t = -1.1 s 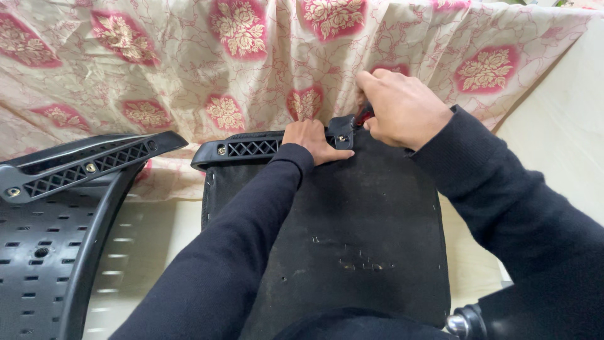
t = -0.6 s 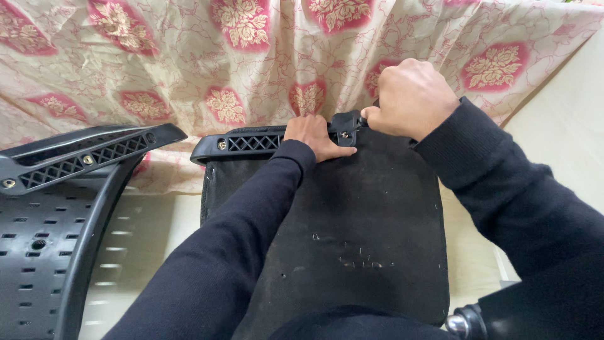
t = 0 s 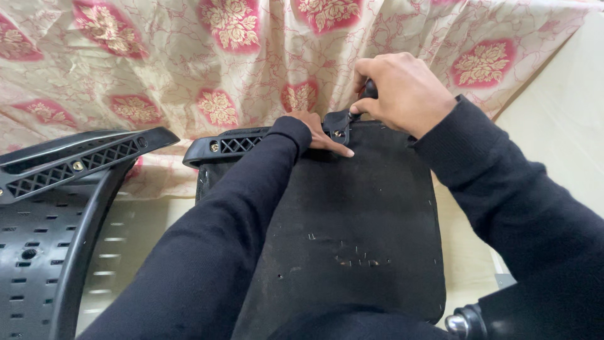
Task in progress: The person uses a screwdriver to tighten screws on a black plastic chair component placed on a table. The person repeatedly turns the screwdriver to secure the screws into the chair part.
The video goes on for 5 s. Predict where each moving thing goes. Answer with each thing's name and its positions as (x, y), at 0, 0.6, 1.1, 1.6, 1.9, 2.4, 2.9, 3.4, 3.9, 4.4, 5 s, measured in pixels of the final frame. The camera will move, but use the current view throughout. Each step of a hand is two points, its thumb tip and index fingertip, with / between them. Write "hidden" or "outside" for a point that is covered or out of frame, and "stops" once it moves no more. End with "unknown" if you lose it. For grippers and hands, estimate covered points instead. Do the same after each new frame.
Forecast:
red and black screwdriver: (363, 97) (360, 108) (364, 107) (355, 100) (358, 98) (353, 92) (363, 95) (367, 90) (363, 99) (361, 101) (362, 123)
right hand: (356, 110)/(365, 89) (359, 105)/(381, 96) (363, 122)/(371, 90) (342, 102)/(368, 89) (350, 97)/(379, 84) (341, 82)/(353, 59) (357, 95)/(364, 63) (363, 90)/(373, 64) (358, 106)/(375, 89) (353, 100)/(390, 99) (359, 133)/(385, 121)

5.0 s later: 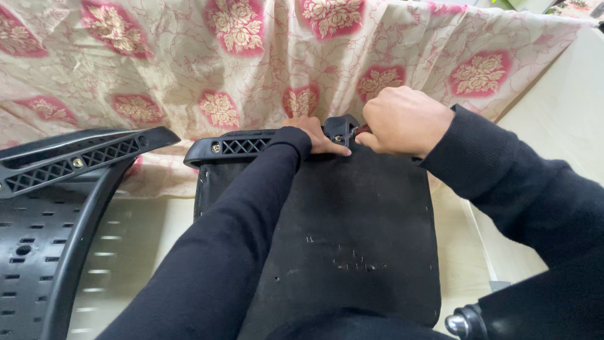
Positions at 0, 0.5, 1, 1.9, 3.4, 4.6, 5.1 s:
red and black screwdriver: (364, 130) (377, 137) (363, 131) (366, 125) (365, 129) (368, 128) (370, 119)
right hand: (361, 141)/(386, 129) (381, 126)/(396, 152) (374, 145)/(386, 138) (369, 133)/(391, 124) (375, 137)/(372, 117) (369, 129)/(397, 131) (379, 127)/(381, 109)

